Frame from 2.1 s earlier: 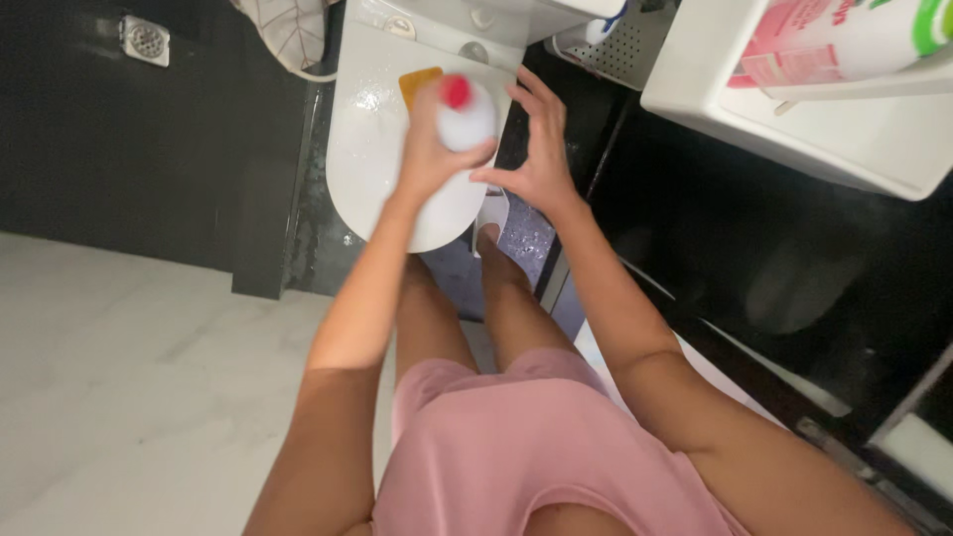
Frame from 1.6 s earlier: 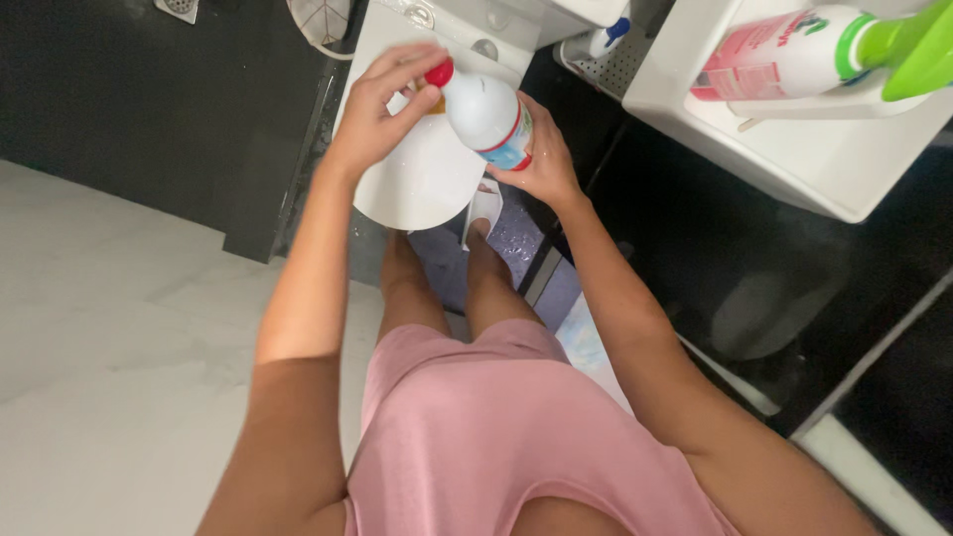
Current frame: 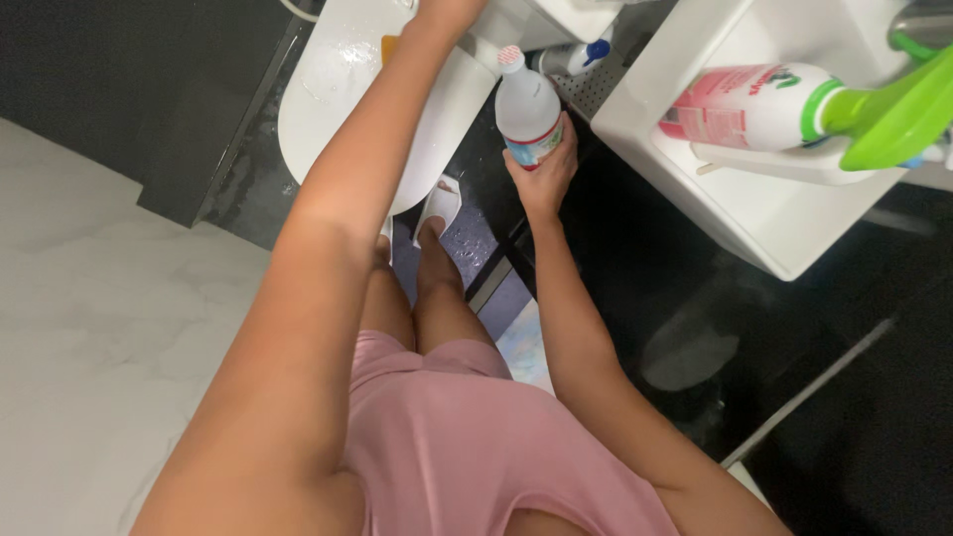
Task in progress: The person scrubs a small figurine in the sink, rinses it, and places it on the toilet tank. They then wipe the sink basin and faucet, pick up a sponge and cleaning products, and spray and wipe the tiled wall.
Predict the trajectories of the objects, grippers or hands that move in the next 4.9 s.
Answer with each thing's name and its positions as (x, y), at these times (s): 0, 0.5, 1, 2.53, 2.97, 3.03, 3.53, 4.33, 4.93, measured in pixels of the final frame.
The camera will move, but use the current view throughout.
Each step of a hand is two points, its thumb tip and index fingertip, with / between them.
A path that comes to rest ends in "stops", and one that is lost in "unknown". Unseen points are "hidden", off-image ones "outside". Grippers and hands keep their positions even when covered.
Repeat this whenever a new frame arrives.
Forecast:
white Zonrox bleach bottle: (529, 113) (519, 128) (491, 128) (543, 210) (501, 201) (500, 198) (498, 175) (448, 232) (435, 235)
yellow-orange sponge: (389, 49) (389, 49) (372, 62) hidden hidden hidden (202, 361) (101, 475) outside
right hand: (506, 152)/(565, 113) (494, 166)/(548, 125) (471, 164)/(519, 122) (505, 242)/(573, 214) (497, 253)/(539, 193) (498, 249)/(538, 188) (501, 211)/(520, 165) (462, 254)/(466, 218) (448, 258)/(454, 227)

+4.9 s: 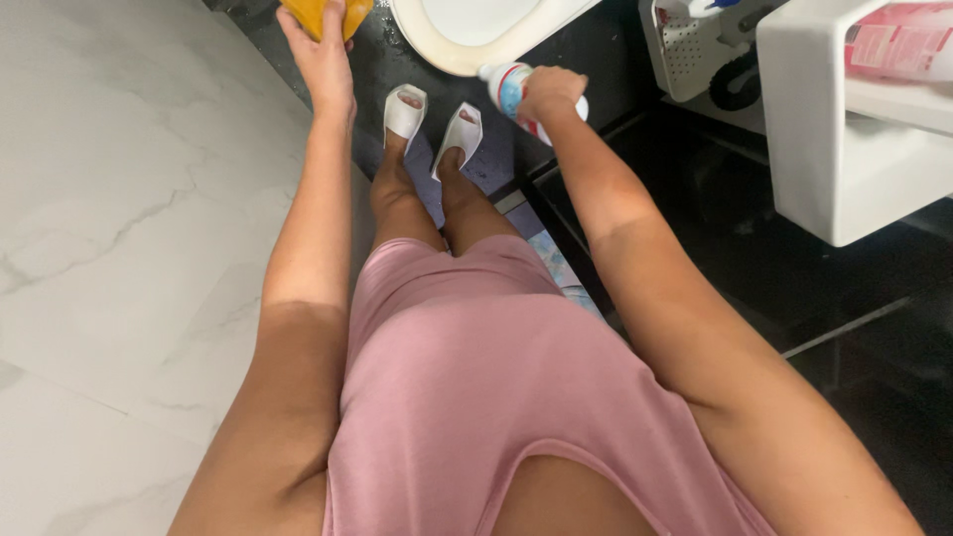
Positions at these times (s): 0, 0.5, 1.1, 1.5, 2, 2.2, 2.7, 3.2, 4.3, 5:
white Zonrox bleach bottle: (521, 95) (490, 77) (482, 73) (467, 49) (471, 27) (490, 16) (513, 6) (533, 43) (535, 13) (504, 101)
yellow-orange sponge: (328, 12) (308, 19) (296, 12) (286, 5) (284, 2) (286, 2) outside (304, 4) (314, 14) (317, 29)
left hand: (331, 2)/(312, 1) (314, 13)/(294, 11) (308, 13)/(288, 12) (302, 11)/(282, 11) (303, 12)/(282, 13) (304, 13)/(283, 11) (313, 12)/(292, 11) (323, 15)/(301, 14) (330, 28)/(309, 27) (334, 40)/(312, 36)
right hand: (526, 123)/(541, 96) (491, 107)/(511, 80) (492, 98)/(505, 70) (477, 77)/(494, 48) (471, 57)/(501, 25) (482, 43)/(515, 17) (500, 25)/(534, 9) (527, 31)/(535, 43) (524, 6)/(543, 13) (496, 104)/(524, 93)

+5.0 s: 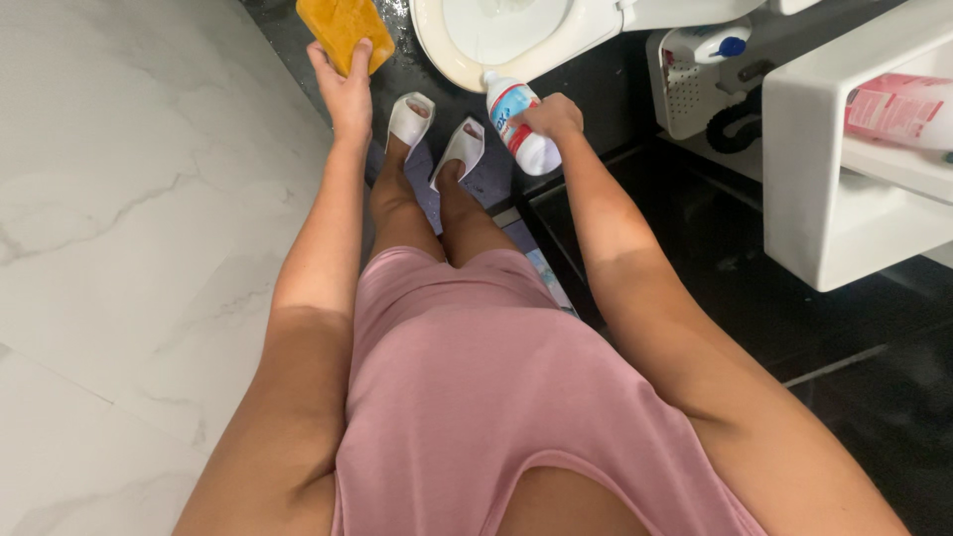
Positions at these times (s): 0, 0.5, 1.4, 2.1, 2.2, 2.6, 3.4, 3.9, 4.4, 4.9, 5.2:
white Zonrox bleach bottle: (517, 121) (510, 133) (594, 119) (518, 132) (534, 135) (517, 141) (517, 124) (631, 58) (759, 43) (756, 39) (708, 22)
yellow-orange sponge: (345, 30) (358, 39) (387, 41) (387, 41) (388, 40) (398, 40) (400, 30) outside outside outside outside
left hand: (361, 42)/(339, 36) (369, 47)/(348, 41) (399, 50)/(378, 42) (402, 53)/(381, 45) (403, 53)/(382, 45) (410, 52)/(389, 46) (412, 48)/(388, 40) outside unknown
right hand: (509, 123)/(537, 115) (506, 134)/(532, 125) (588, 117)/(618, 115) (514, 135)/(538, 126) (530, 136)/(556, 126) (513, 144)/(538, 132) (520, 131)/(535, 119) (610, 96)/(637, 79) (728, 80)/(742, 73) (721, 65)/(739, 47) (673, 35)/(709, 27)

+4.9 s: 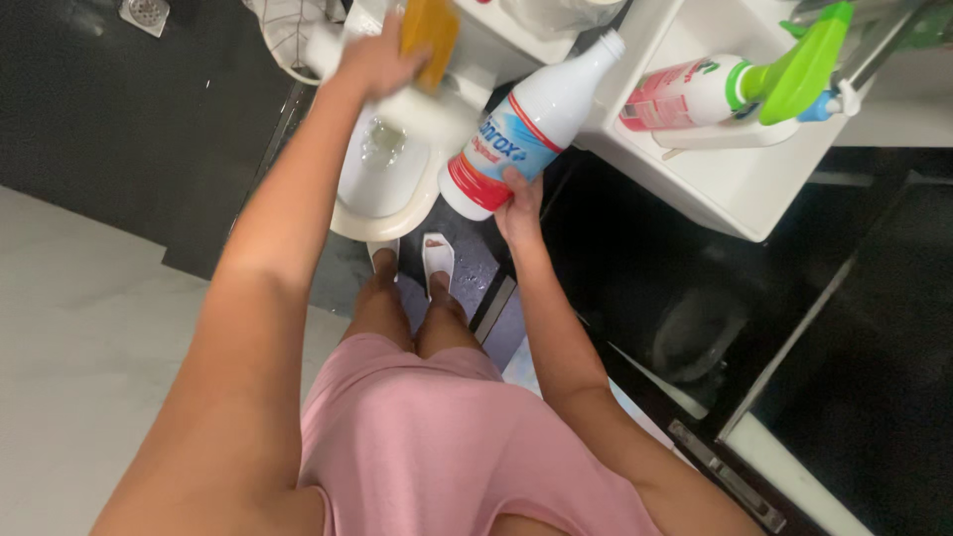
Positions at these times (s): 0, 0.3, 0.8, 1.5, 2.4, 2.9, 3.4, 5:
white Zonrox bleach bottle: (523, 132) (490, 134) (457, 147) (394, 170) (387, 252) (434, 247) (462, 246) (499, 149)
yellow-orange sponge: (429, 40) (377, 154) (372, 202) (277, 203) (276, 249) (274, 260) (291, 264) (465, 48)
white toilet lid: (395, 89) (380, 137) (376, 152) (383, 163) stops
left hand: (426, 55)/(398, 24) (378, 168)/(352, 148) (373, 214)/(350, 189) (287, 213)/(272, 215) (286, 261)/(272, 263) (286, 270)/(275, 274) (304, 274)/(288, 281) (485, 32)/(466, 32)
right hand: (508, 170)/(520, 139) (469, 163)/(496, 132) (446, 171)/(470, 147) (385, 160)/(389, 172) (381, 243)/(387, 246) (423, 242)/(429, 247) (451, 241)/(460, 246) (469, 173)/(527, 136)

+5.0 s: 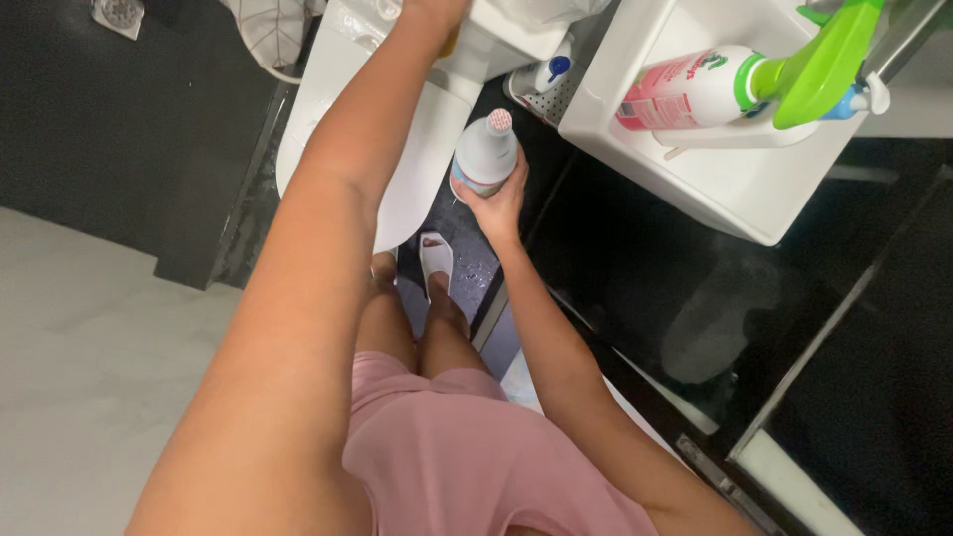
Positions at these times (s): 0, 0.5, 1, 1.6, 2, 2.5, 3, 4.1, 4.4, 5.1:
white Zonrox bleach bottle: (485, 155) (471, 134) (429, 128) (405, 120) (409, 123) (408, 130) (409, 131) (396, 138) stops
red bottle cap: hidden (441, 68) (397, 89) (386, 100) (399, 114) hidden hidden hidden (397, 129) (397, 129)
yellow-orange sponge: (448, 43) (414, 121) (375, 140) (365, 143) (379, 151) hidden hidden (419, 171) (358, 150) (100, 520)
spray bottle with green trigger and pink label: (722, 86) (722, 86) (722, 86) (722, 86) (722, 86) (722, 86) (722, 86) (702, 52) (684, 39) (183, 260)
left hand: (469, 25)/(449, 25) (444, 84)/(433, 56) (412, 102)/(386, 87) (387, 112)/(391, 89) (406, 128)/(391, 89) (399, 130)/(410, 116) (387, 134)/(411, 101) (410, 176)/(387, 164) (349, 159)/(319, 152) outside
right hand: (454, 182)/(515, 140) (450, 174)/(498, 126) (421, 162)/(455, 108) (388, 141)/(412, 93) (398, 150)/(411, 98) (395, 155)/(408, 99) (403, 150)/(416, 95) (746, 40)/(822, 33) outside (32, 485)/outside

